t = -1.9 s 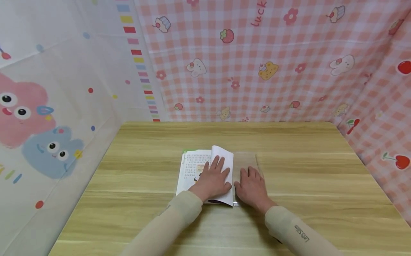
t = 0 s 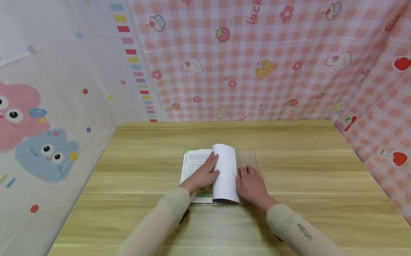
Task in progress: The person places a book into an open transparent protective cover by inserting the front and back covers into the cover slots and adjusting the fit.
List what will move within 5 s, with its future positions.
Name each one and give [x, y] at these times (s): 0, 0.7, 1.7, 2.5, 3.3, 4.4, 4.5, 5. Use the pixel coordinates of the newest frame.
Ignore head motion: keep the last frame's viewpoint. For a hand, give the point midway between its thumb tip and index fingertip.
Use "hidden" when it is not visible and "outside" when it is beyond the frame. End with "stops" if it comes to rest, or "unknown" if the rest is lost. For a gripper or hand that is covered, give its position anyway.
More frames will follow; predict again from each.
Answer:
purple children's storybook: [211, 176] [213, 176] [214, 176] [217, 175] stops
transparent plastic book cover: [245, 165] [249, 164] [253, 169] [255, 170] [257, 171] [255, 170] [256, 170] [246, 162]
right hand: [237, 170] [239, 169] [221, 178] [226, 180] [225, 179] unknown

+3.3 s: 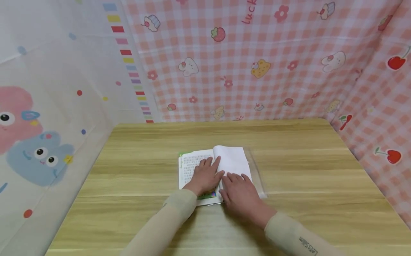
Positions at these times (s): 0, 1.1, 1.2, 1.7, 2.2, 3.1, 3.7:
purple children's storybook: [215, 176] [216, 173] [217, 173] [217, 174] [216, 175] [208, 175] [203, 178]
transparent plastic book cover: [254, 171] [252, 169] [254, 169] [243, 162] [231, 164] [210, 172] [203, 178]
left hand: [220, 162] [219, 160] [219, 160] [215, 160] [220, 169] [206, 157] [187, 168]

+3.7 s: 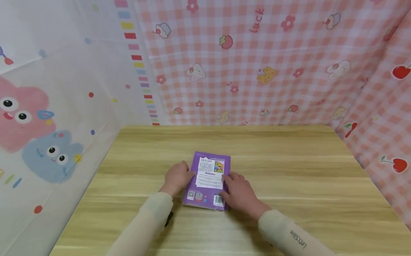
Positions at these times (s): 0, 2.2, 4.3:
right hand: [220, 182] [225, 174] unknown

